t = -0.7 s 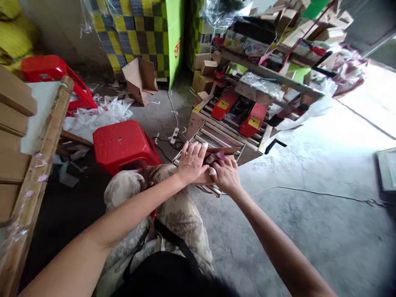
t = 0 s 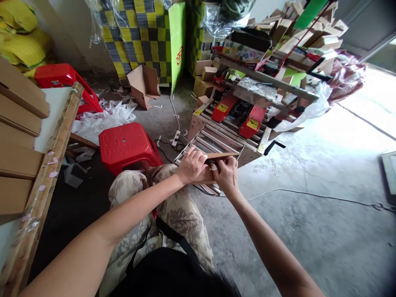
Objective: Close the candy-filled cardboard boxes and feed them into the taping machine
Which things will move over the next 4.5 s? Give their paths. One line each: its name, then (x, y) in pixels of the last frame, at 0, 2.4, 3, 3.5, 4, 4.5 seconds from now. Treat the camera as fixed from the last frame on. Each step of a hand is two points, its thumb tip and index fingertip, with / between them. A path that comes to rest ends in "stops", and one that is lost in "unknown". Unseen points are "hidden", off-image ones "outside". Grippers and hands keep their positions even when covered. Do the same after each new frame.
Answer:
candy-filled cardboard box: (12, 196) outside (121, 167) (223, 162) (222, 159) (221, 159)
left hand: (208, 164)/(207, 158) outside unknown
right hand: (215, 165)/(216, 161) outside (166, 183)/(169, 181) (248, 177)/(249, 173) (236, 167)/(231, 152) (234, 181)/(230, 153)

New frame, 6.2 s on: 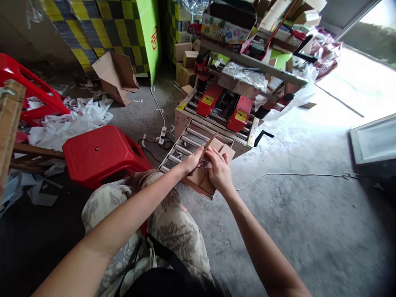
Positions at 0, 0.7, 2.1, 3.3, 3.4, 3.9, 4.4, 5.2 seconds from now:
candy-filled cardboard box: (210, 167) (210, 163) (211, 140) hidden hidden hidden hidden hidden
candy-filled cardboard box: hidden hidden hidden outside outside (31, 207) (204, 164) (205, 168)
right hand: (210, 163)/(206, 151) (191, 188)/(202, 162) (206, 150)/(213, 130) unknown

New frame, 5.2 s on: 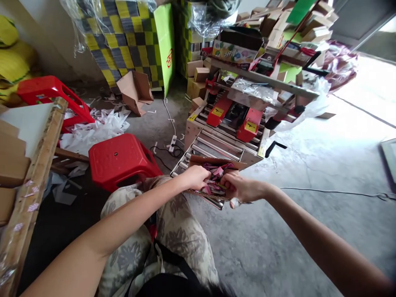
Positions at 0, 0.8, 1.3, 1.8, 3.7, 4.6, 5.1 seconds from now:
candy-filled cardboard box: (214, 177) (211, 179) (215, 176) (209, 186) hidden hidden hidden
candy-filled cardboard box: (6, 202) (6, 202) (6, 202) (6, 202) (6, 202) outside (50, 239)
left hand: (207, 186)/(205, 184) (205, 184)/(210, 159) (206, 186)/(208, 159) (205, 187)/(203, 173) unknown
right hand: (228, 211)/(224, 189) (223, 176)/(221, 166) (217, 171)/(216, 170) (221, 180)/(221, 167) (71, 233)/(54, 233) unknown

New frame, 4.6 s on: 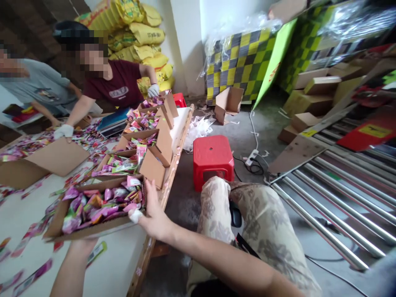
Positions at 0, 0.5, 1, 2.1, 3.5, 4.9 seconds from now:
candy-filled cardboard box: (99, 209) (213, 189) outside (375, 213) (360, 214) (386, 156)
right hand: (124, 220)/(145, 180) (274, 193)/(269, 163) outside outside (387, 214)/(391, 209) (370, 161)/(369, 143)

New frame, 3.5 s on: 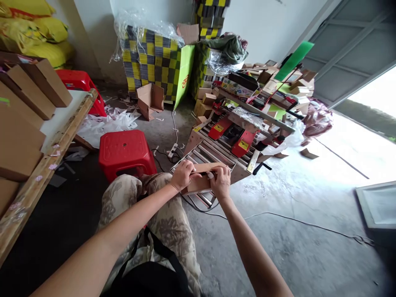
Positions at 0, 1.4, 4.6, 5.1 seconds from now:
candy-filled cardboard box: (201, 177) (217, 142) hidden hidden
left hand: (200, 173)/(194, 171) (161, 174)/(161, 177) unknown
right hand: (209, 173)/(211, 170) (213, 146)/(212, 135) unknown

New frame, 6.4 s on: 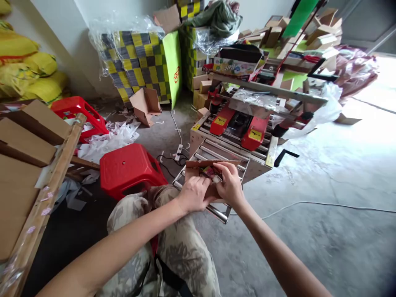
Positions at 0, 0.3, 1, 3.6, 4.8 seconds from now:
candy-filled cardboard box: (12, 194) (12, 194) (12, 194) (204, 193) (202, 185)
left hand: (215, 196)/(211, 183) (217, 196)/(215, 181) (203, 193)/(199, 173) (241, 210)/(242, 208) (196, 200)/(198, 192)
right hand: (220, 177)/(213, 164) (219, 177)/(216, 171) (202, 195)/(207, 175) unknown

